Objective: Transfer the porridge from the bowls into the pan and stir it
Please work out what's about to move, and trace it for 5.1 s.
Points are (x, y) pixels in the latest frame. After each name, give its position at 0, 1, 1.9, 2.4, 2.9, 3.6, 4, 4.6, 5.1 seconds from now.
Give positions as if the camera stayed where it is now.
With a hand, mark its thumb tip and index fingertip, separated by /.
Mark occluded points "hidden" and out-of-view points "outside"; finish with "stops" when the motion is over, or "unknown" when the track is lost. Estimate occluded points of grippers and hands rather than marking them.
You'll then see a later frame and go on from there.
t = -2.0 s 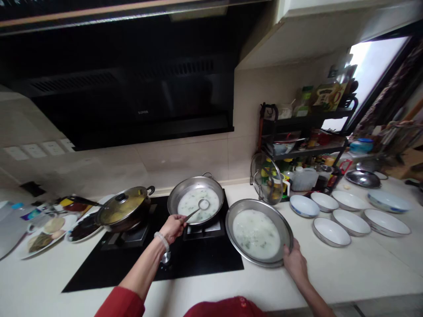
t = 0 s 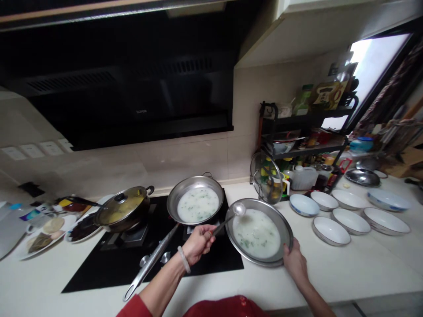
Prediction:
long-handled metal ladle: (224, 223) (194, 213) (195, 212) (203, 210) (227, 232) (228, 228) (193, 207) (191, 210) (191, 212)
left hand: (216, 231)/(218, 230) (191, 217)/(190, 218) (193, 215)/(190, 218) (199, 216)/(197, 217) (218, 242)/(223, 245) (220, 235)/(221, 234) (187, 218)/(190, 215) (188, 215)/(188, 216) (188, 215)/(185, 217)

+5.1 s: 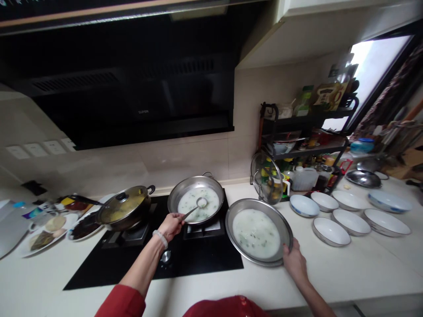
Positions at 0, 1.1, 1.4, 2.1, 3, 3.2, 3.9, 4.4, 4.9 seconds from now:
long-handled metal ladle: (191, 211) (204, 211) (224, 227) (227, 227) (190, 213) (191, 212) (192, 212) (198, 210) (225, 228)
left hand: (189, 214)/(185, 217) (198, 217)/(197, 216) (216, 232)/(216, 233) (219, 234)/(221, 232) (184, 220)/(186, 220) (187, 217)/(185, 218) (188, 217)/(185, 218) (194, 216)/(192, 216) (219, 236)/(221, 238)

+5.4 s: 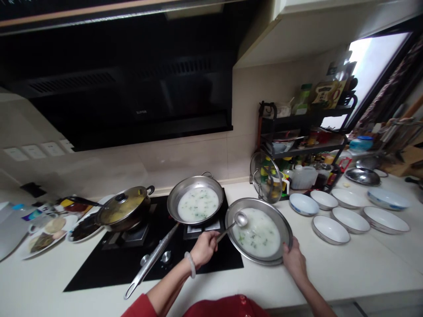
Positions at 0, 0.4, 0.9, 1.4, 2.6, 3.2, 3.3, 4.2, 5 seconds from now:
long-handled metal ladle: (226, 231) (213, 214) (185, 212) (190, 212) (201, 210) (231, 234) (231, 233) (190, 208) (189, 212)
left hand: (219, 239)/(223, 240) (207, 222)/(208, 220) (177, 221)/(182, 220) (187, 217)/(185, 218) (197, 216)/(195, 216) (222, 252)/(229, 248) (222, 256)/(230, 246) (183, 219)/(187, 216) (187, 216)/(184, 218)

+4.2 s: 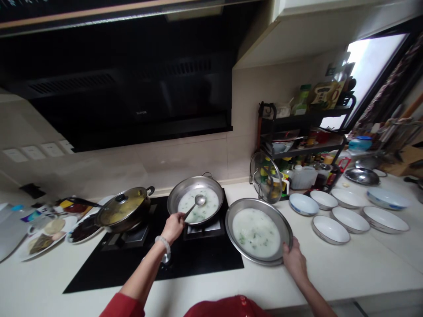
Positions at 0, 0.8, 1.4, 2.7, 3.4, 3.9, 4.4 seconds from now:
long-handled metal ladle: (190, 209) (190, 213) (192, 214) (241, 234) (251, 234) (249, 215) (215, 210)
left hand: (183, 219)/(188, 216) (187, 216)/(185, 219) (189, 217)/(185, 220) (231, 259)/(239, 246) (249, 242)/(244, 248) (205, 259)/(210, 251) (173, 250)/(174, 241)
right hand: (287, 242)/(293, 238) (287, 242)/(293, 237) (287, 242)/(293, 237) (287, 242)/(296, 239) (248, 247)/(246, 252) (250, 229)/(249, 231) (227, 214)/(220, 210)

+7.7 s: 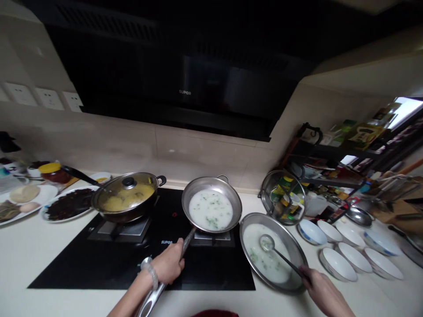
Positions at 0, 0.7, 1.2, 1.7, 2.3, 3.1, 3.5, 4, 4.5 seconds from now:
long-handled metal ladle: (284, 259) (241, 224) (238, 223) (234, 222) (264, 227) (286, 237) (250, 222) (238, 220) (239, 221)
right hand: (305, 277)/(297, 269) (259, 237)/(250, 229) unknown

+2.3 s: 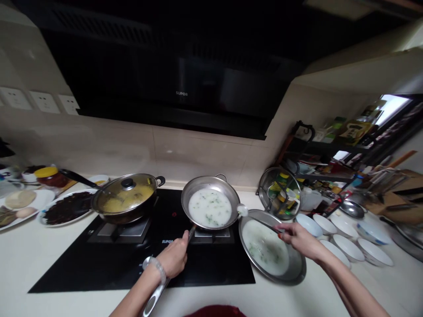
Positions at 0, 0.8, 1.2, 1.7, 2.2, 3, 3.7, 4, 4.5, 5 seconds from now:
long-handled metal ladle: (262, 222) (283, 231) (248, 217) (237, 216) (238, 217) (239, 219) (275, 232) (285, 253) (277, 229) (235, 219)
right hand: (279, 234)/(271, 229) (296, 249)/(290, 241) (264, 229)/(257, 221) (250, 224)/(243, 225) unknown

